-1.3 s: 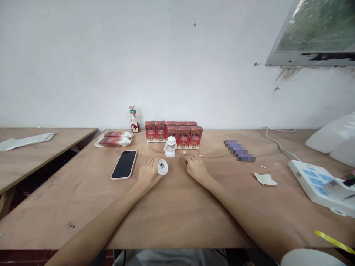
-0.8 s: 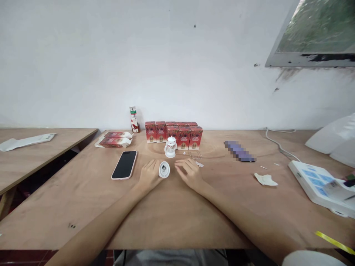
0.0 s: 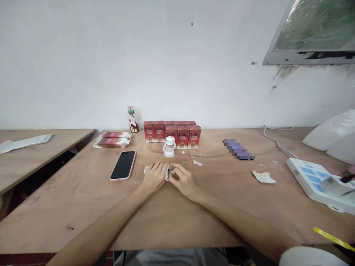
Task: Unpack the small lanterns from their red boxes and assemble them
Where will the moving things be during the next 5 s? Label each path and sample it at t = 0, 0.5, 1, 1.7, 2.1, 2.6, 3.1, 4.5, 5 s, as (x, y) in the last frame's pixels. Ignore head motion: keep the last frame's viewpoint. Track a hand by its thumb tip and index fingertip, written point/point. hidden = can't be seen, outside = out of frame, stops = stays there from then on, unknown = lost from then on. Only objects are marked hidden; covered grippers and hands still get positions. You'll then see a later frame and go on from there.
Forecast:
white mini lantern: (159, 171) (159, 172) (162, 169) (157, 162) (149, 160) (148, 154) (154, 153) (161, 147) (161, 147)
left hand: (166, 170)/(168, 166) (165, 170)/(165, 168) (164, 167)/(162, 166) (162, 166)/(169, 165) (149, 159)/(156, 156) (151, 158)/(157, 158) (158, 162)/(165, 158) (144, 135)/(145, 124) (148, 134)/(147, 130)
right hand: (171, 173)/(170, 177) (170, 173)/(168, 174) (173, 168)/(174, 171) (169, 171)/(166, 173) (192, 155)/(190, 155) (193, 152)/(187, 150) (190, 154)/(187, 153) (163, 173)/(158, 168) (157, 178)/(154, 171)

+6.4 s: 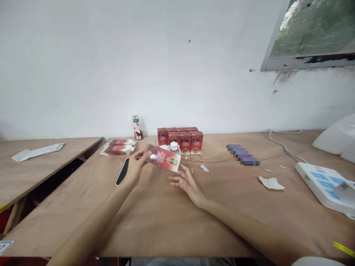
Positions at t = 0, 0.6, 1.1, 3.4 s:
red lantern box: (164, 158) (175, 167) (181, 164) (186, 159)
left hand: (152, 152)/(151, 151) (162, 165)/(161, 167) (156, 164)/(157, 159) (138, 152)/(131, 149)
right hand: (179, 179)/(178, 165) (186, 168)/(185, 169) (193, 162)/(189, 168) (185, 176)/(184, 166)

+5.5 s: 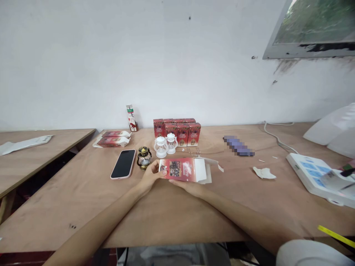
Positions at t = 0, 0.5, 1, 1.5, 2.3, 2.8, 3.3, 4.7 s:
red lantern box: (181, 169) (183, 159) (181, 158) (180, 157) (184, 152) (184, 152) (184, 153) (187, 154)
left hand: (168, 173)/(166, 166) (166, 167)/(162, 166) (168, 172)/(165, 161) (170, 178)/(164, 176) (170, 179)/(173, 177) (171, 176)/(169, 177) (169, 176)/(166, 178) (166, 178)/(176, 173)
right hand: (170, 182)/(168, 172) (175, 172)/(174, 164) (179, 167)/(176, 162) (178, 168)/(176, 162) (186, 162)/(180, 158) (186, 162)/(180, 158) (187, 160)/(181, 157) (189, 158)/(181, 155)

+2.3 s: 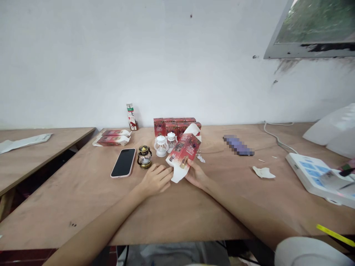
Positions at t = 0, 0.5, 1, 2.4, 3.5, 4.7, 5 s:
red lantern box: (184, 151) (184, 151) (184, 152) (187, 153) (127, 151) (104, 148) (104, 148)
left hand: (170, 178)/(173, 176) (171, 175)/(169, 176) (169, 175)/(166, 177) (166, 177)/(176, 172) (118, 161)/(130, 155) (129, 164)/(120, 157) (133, 166)/(123, 153)
right hand: (186, 161)/(180, 157) (186, 161)/(180, 157) (187, 159)/(181, 156) (189, 158)/(181, 154) (179, 161)/(175, 168) (177, 169)/(174, 171) (177, 171)/(174, 171)

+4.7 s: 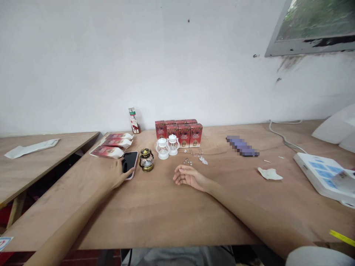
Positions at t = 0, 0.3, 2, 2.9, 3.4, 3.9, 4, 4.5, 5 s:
bronze mini lantern: (146, 160) (146, 160) (146, 160) (164, 170) (163, 170) (164, 171) (164, 171) (163, 170) (170, 176)
thin wire lantern handle: hidden hidden hidden hidden (180, 165) (182, 169) (182, 169) (182, 169) (186, 174)
right hand: (179, 171)/(177, 173) (179, 173)/(177, 173) (177, 173)/(176, 174) (171, 184)/(171, 182) (183, 162)/(181, 167) (180, 165)/(182, 173) (180, 165)/(182, 172) (181, 164)/(183, 171) (180, 174)/(179, 177)

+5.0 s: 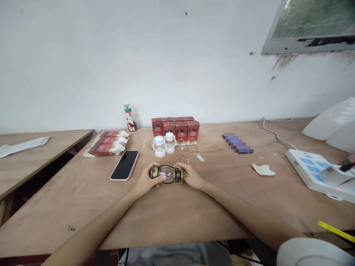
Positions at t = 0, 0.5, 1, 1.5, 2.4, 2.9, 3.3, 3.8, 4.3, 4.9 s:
bronze mini lantern: (166, 174) (159, 167) (155, 162) (157, 164) (150, 163) (158, 175) (162, 180) (163, 178) (161, 175) (161, 175)
thin wire lantern handle: (183, 172) (178, 163) (195, 149) (197, 151) (195, 150) stops
left hand: (168, 177)/(161, 170) (161, 168)/(154, 165) (157, 163)/(150, 161) (158, 165)/(151, 162) (157, 165)/(147, 156) (156, 175)/(161, 168) (162, 180)/(168, 173) (161, 178)/(167, 172) (158, 178)/(165, 170) (157, 179)/(164, 170)
right hand: (176, 172)/(176, 175) (177, 162)/(178, 169) (200, 144)/(197, 147) (198, 149)/(196, 151) (192, 152)/(193, 156) (167, 178)/(167, 178) (168, 179)/(169, 176) (169, 176)/(169, 178) (181, 158)/(181, 161) (182, 145)/(179, 146)

